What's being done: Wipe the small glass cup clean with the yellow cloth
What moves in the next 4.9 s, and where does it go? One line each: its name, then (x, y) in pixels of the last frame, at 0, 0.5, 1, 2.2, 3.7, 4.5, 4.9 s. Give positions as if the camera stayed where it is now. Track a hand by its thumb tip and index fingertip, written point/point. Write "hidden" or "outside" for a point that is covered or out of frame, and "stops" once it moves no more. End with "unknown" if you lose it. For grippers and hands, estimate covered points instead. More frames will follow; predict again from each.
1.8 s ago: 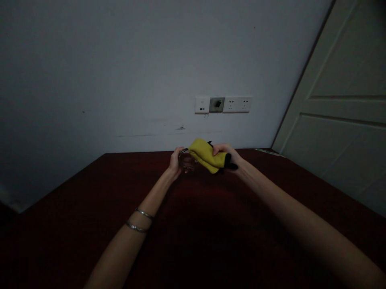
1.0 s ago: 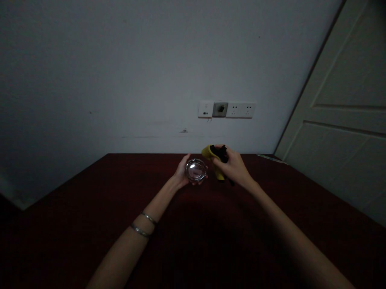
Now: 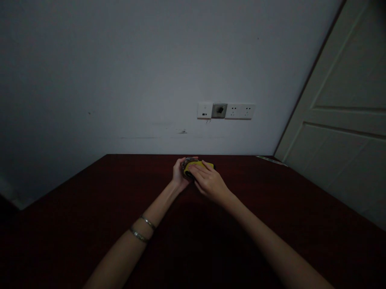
small glass cup: (189, 165) (192, 166) (190, 166) (192, 167) (192, 175) (188, 167) (191, 170)
yellow cloth with black backing: (195, 167) (201, 168) (195, 184) (199, 182) (205, 173) (201, 175) (219, 156)
left hand: (186, 159)/(197, 158) (189, 158)/(198, 160) (184, 159)/(195, 159) (190, 160)/(196, 157) (197, 163)/(199, 172) (189, 157)/(195, 163) (189, 154)/(204, 169)
right hand: (197, 179)/(187, 169) (196, 177)/(188, 167) (190, 177)/(186, 173) (196, 173)/(194, 170) (204, 186)/(192, 178) (203, 175)/(195, 174) (218, 149)/(213, 149)

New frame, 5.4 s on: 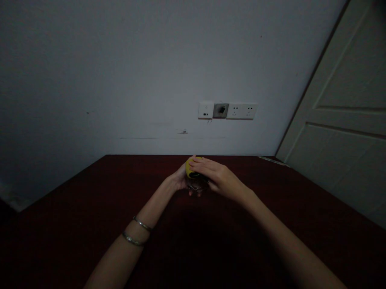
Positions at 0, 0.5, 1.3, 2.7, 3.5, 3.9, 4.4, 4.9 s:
small glass cup: (196, 181) (199, 179) (193, 169) (192, 155) (195, 156) (197, 161) (197, 164) (192, 156)
yellow cloth with black backing: (192, 168) (195, 165) (204, 161) (223, 179) (218, 164) (231, 154) (208, 155) (195, 166)
left hand: (197, 158)/(207, 181) (196, 154)/(210, 177) (191, 151)/(207, 167) (182, 147)/(193, 147) (189, 147)/(197, 147) (193, 153)/(203, 155) (195, 154)/(202, 154) (186, 151)/(194, 151)
right hand: (203, 178)/(188, 169) (206, 176)/(191, 168) (218, 172)/(199, 162) (213, 171)/(210, 170) (216, 155)/(213, 154) (227, 150)/(225, 145) (215, 168)/(199, 157) (205, 173)/(193, 161)

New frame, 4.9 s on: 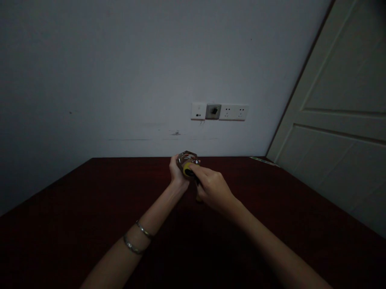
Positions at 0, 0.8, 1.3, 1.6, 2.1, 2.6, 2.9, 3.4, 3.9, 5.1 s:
small glass cup: (187, 161) (197, 172) (192, 164) (189, 164) (188, 174) (192, 183) (188, 174) (186, 166) (190, 171) (184, 165)
yellow cloth with black backing: (190, 172) (203, 159) (192, 174) (194, 176) (200, 172) (203, 167) (208, 164) (191, 173) (207, 175) (191, 171)
left hand: (180, 156)/(189, 156) (190, 162)/(197, 163) (187, 158)/(191, 160) (187, 159)/(193, 159) (190, 162)/(198, 167) (194, 160)/(208, 175) (187, 154)/(200, 166) (178, 153)/(191, 158) (184, 157)/(196, 163) (178, 159)/(187, 159)
right hand: (201, 179)/(188, 167) (206, 167)/(200, 153) (202, 184)/(180, 174) (206, 187)/(185, 183) (220, 180)/(198, 171) (203, 184)/(190, 175) (212, 179)/(193, 171) (207, 187)/(188, 171) (207, 167)/(202, 157) (203, 184)/(186, 172)

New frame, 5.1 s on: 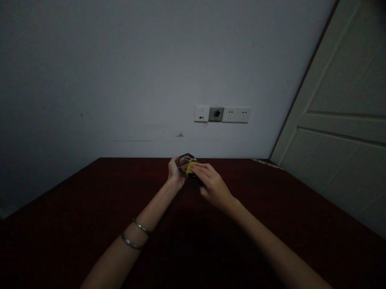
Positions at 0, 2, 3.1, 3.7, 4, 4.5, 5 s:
yellow cloth with black backing: (192, 169) (201, 169) (197, 166) (191, 170) (215, 164) (207, 177) (201, 179)
right hand: (203, 181)/(187, 169) (208, 180)/(193, 177) (202, 178)/(193, 169) (204, 182)/(189, 166) (217, 166)/(209, 153) (208, 168)/(205, 161) (204, 169)/(206, 168)

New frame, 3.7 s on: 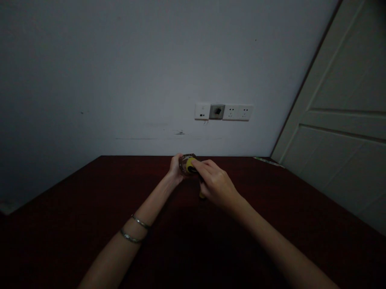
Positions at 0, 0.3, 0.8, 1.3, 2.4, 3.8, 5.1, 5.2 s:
small glass cup: (187, 164) (190, 165) (187, 160) (185, 159) (193, 166) (198, 174) (197, 183) (197, 183)
yellow cloth with black backing: (192, 166) (215, 161) (207, 173) (202, 176) (217, 166) (209, 160) (209, 180) (209, 180)
left hand: (184, 156)/(193, 157) (184, 157)/(195, 159) (179, 152)/(189, 154) (177, 152)/(187, 153) (187, 153)/(203, 159) (190, 154)/(206, 165) (196, 164)/(207, 179) (195, 163)/(207, 177)
right hand: (204, 178)/(190, 162) (218, 162)/(210, 150) (208, 164)/(206, 158) (204, 166)/(206, 165) (219, 158)/(218, 152) (212, 161)/(211, 153) (201, 175)/(203, 168) (201, 175)/(203, 167)

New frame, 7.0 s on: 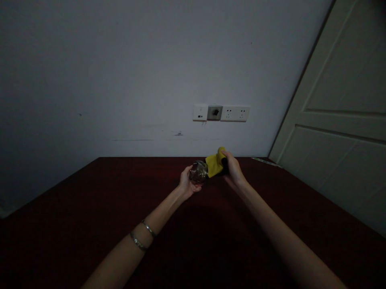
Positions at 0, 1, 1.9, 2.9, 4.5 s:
yellow cloth with black backing: (216, 164) (206, 161) (199, 170) (206, 166) (206, 165)
right hand: (221, 151)/(217, 155) (201, 168)/(200, 153) (197, 182)/(190, 161) (202, 175)/(196, 158) (203, 174)/(197, 160)

